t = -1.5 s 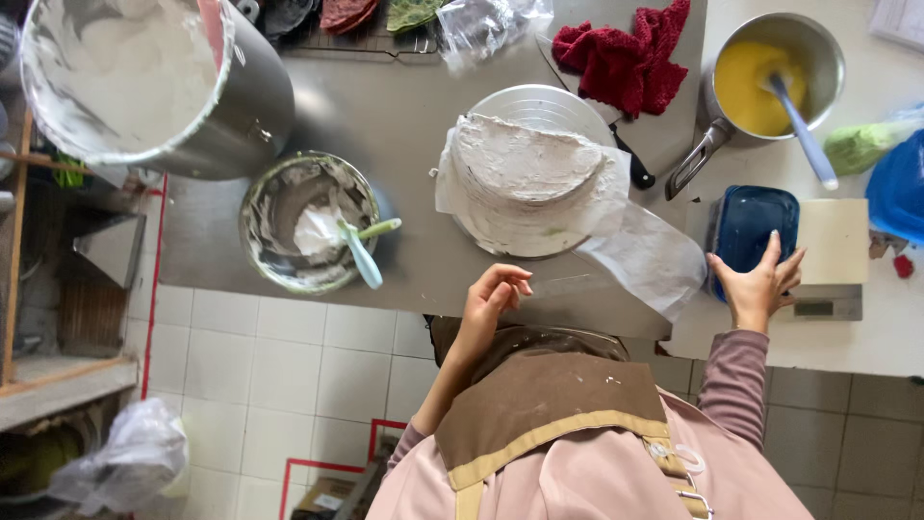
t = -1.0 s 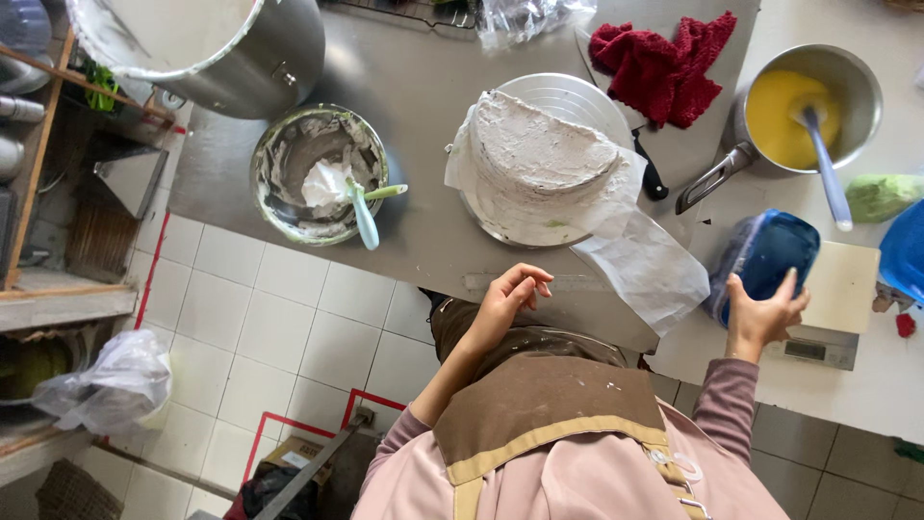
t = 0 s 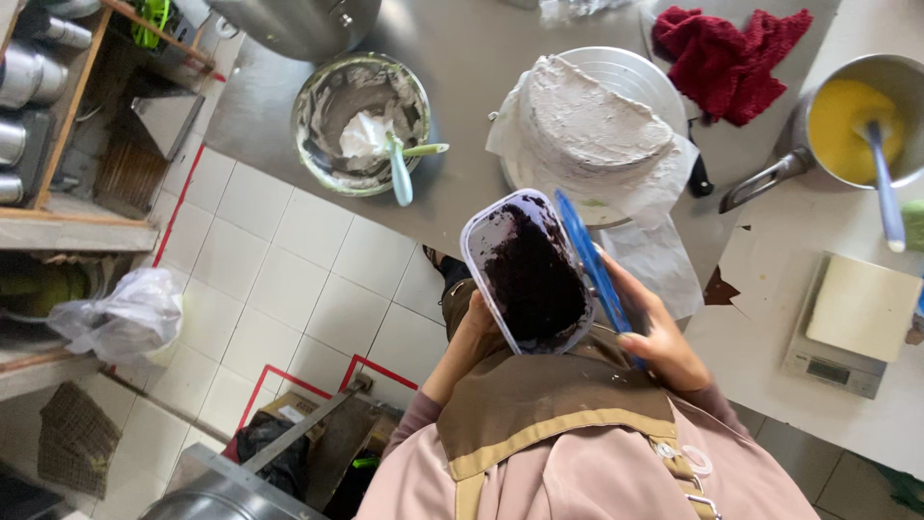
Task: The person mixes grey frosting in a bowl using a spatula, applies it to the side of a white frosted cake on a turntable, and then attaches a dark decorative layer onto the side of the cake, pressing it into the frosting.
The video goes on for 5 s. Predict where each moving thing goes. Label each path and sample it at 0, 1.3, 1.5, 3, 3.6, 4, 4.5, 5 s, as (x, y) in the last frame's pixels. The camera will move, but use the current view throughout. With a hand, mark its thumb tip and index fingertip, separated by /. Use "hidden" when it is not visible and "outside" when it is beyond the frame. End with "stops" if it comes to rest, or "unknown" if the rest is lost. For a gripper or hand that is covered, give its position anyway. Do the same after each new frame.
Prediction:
translucent plastic tub of dark crumbs: (527, 273) (257, 136) (249, 123) (238, 98) (246, 123) (256, 145) (368, 180) (447, 218)
blue plastic lid: (598, 277) (588, 268) (588, 268) (588, 268) (580, 259) (601, 266) (609, 252) (601, 256)
left hand: (482, 292)/(534, 256) (289, 176)/(271, 152) (282, 152)/(262, 133) (280, 132)/(228, 110) (242, 154)/(261, 132) (235, 182)/(262, 143) (370, 205)/(398, 168) (432, 235)/(463, 198)
right hand: (622, 343)/(597, 252) (464, 249)/(467, 229) (457, 241)/(461, 224) (486, 250)/(491, 233) (543, 274)/(556, 256) (579, 309)/(587, 248) (598, 312)/(597, 253) (612, 305)/(598, 253)

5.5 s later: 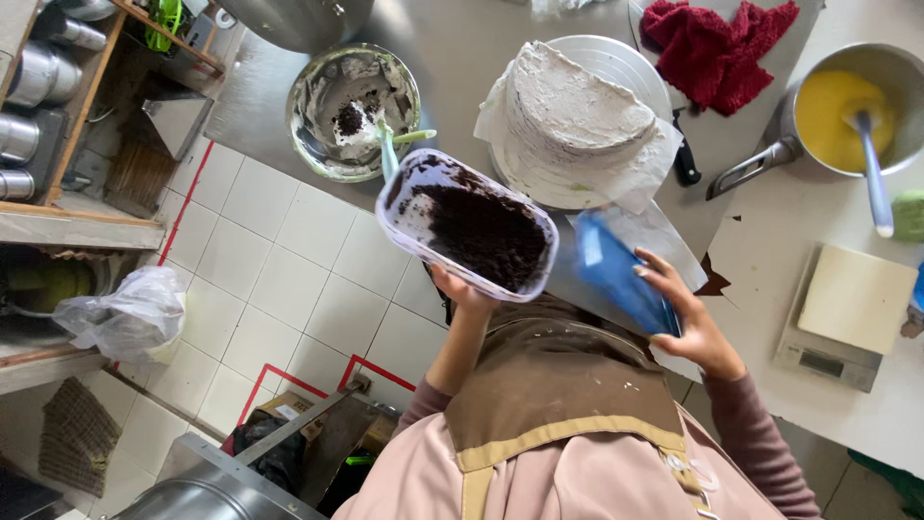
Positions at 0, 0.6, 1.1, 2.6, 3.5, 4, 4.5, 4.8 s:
translucent plastic tub of dark crumbs: (466, 225) (552, 262) (742, 287) (570, 212) stops
blue plastic lid: (627, 277) (588, 261) (774, 284) (561, 215) stops
light blue handled spatula: (387, 150) (387, 150) (387, 150) (233, 101) (246, 125) (226, 119) (256, 125) (278, 140)
green handled spatula: (409, 137) (409, 137) (409, 137) (367, 139) (361, 131) (382, 119) (338, 138) (368, 123)
left hand: (431, 261)/(462, 214) (557, 283)/(583, 265) (652, 316)/(667, 247) (212, 92)/(214, 103) (185, 123)/(212, 134) (185, 119)/(202, 126) (234, 123)/(235, 150) (261, 135)/(258, 161)
right hand: (639, 341)/(631, 270) (581, 348)/(594, 264) (709, 324)/(782, 291) (384, 146)/(377, 134) (374, 157)/(374, 147) (396, 148)/(397, 139) (361, 167)/(357, 152) (386, 157)/(386, 144)

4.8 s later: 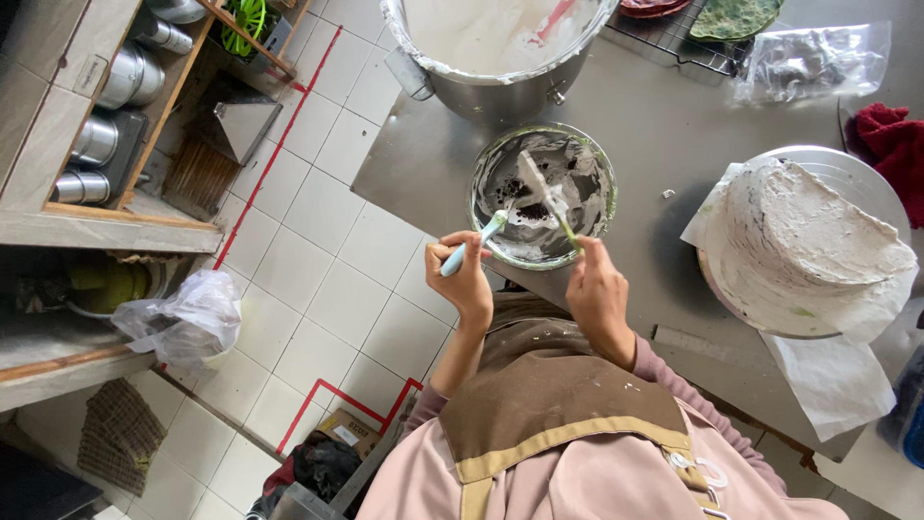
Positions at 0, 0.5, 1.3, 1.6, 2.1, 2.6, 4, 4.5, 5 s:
small steel frosting bowl: (543, 195) (543, 195) (543, 195) (543, 195) (541, 205) (536, 222) (538, 223) (537, 213) (531, 210)
light blue handled spatula: (482, 235) (468, 228) (418, 248) (456, 220) (461, 215) (465, 221) (466, 231) (467, 225) (465, 223)
green handled spatula: (557, 215) (542, 229) (586, 209) (567, 227) (553, 243) (584, 198) (576, 213) (590, 254) (568, 213)
left hand: (473, 232)/(460, 256) (469, 229)/(453, 252) (438, 227)/(430, 232) (477, 206)/(467, 216) (476, 200)/(471, 216) (480, 208)/(470, 224) (481, 214)/(474, 230) (482, 207)/(476, 226) (477, 208)/(471, 225)
right hand: (580, 258)/(581, 244) (572, 272)/(572, 254) (614, 233)/(618, 230) (594, 245)/(586, 239) (574, 254)/(570, 245) (628, 206)/(627, 215) (601, 222)/(595, 218) (619, 260)/(613, 251) (599, 231)/(601, 232)

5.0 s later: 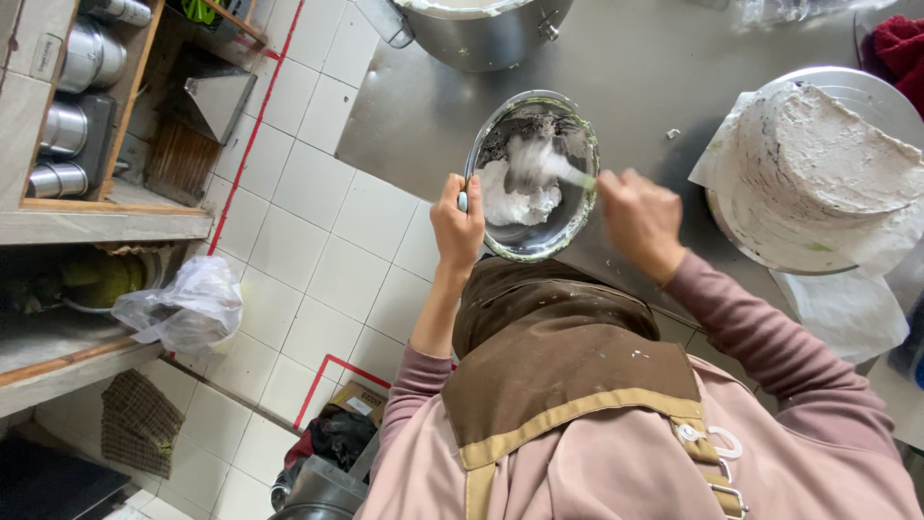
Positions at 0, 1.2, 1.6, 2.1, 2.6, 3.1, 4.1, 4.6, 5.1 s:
small steel frosting bowl: (531, 176) (529, 177) (532, 184) (523, 178) (512, 166) stops
green handled spatula: (572, 175) (586, 140) (560, 133) (589, 167) (527, 237) (530, 213) (558, 165) (542, 204) (578, 198)
right hand: (605, 191)/(608, 192) (627, 140)/(620, 133) (608, 149)/(596, 140) (630, 176)/(631, 179) (549, 250)/(549, 249) (565, 220)/(569, 226) (596, 176)/(590, 179) (569, 205)/(556, 205) (610, 200)/(607, 202)

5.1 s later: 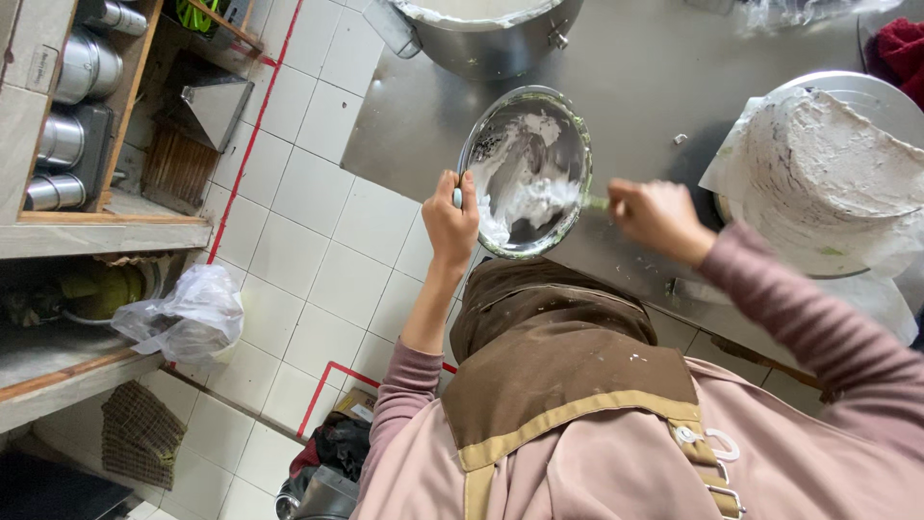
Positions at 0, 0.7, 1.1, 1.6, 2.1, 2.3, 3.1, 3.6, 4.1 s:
small steel frosting bowl: (525, 172) (525, 171) (529, 175) (538, 178) (534, 177) (532, 174) (551, 176) (537, 178) (537, 178)
light blue handled spatula: (458, 195) (462, 195) (458, 191) (466, 188) (460, 188) (457, 186) (466, 173) (473, 230) (543, 230)
green handled spatula: (585, 201) (558, 213) (575, 200) (582, 165) (581, 228) (547, 223) (589, 174) (599, 171) (610, 159)
left hand: (466, 173)/(463, 194) (472, 174)/(468, 196) (470, 169)/(463, 194) (477, 167)/(471, 190) (473, 167)/(468, 190) (470, 165)/(464, 187) (480, 160)/(470, 176) (499, 201)/(494, 214) (599, 274)/(593, 253)
right hand: (617, 201)/(614, 204) (594, 220)/(592, 214) (607, 209)/(607, 198) (611, 186)/(599, 184) (614, 231)/(609, 233) (578, 226)/(576, 231) (630, 176)/(623, 176) (605, 178)/(614, 176) (630, 163)/(646, 164)

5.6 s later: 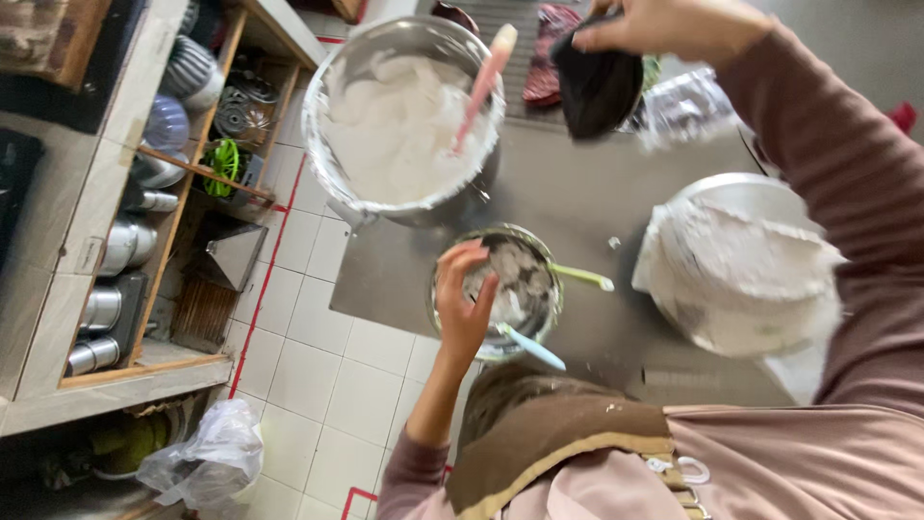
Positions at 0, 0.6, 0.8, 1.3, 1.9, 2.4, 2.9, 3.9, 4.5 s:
dark crepe piece: (596, 81) (600, 319) (642, 327) (703, 378) (709, 372) (801, 327) outside (807, 268) (827, 291)
dark crepe piece: (596, 81) (604, 322) (649, 331) (700, 373) (690, 369) (655, 319) (586, 65) (655, 116) (655, 116)
left hand: (496, 274)/(482, 252) (575, 306)/(580, 310) (614, 340)/(618, 313) (711, 400)/(703, 387) (733, 409)/(723, 405) (568, 280)/(577, 274) (546, 48)/(547, 45) (808, 233)/(844, 230) (815, 266)/(838, 278)
right hand: (583, 38)/(595, 29) (665, 306)/(675, 273) (645, 386)/(663, 335) (718, 405)/(702, 362) (733, 366)/(709, 362) outside/(920, 326) outside (861, 304)/(845, 288) (862, 308)/(849, 300)

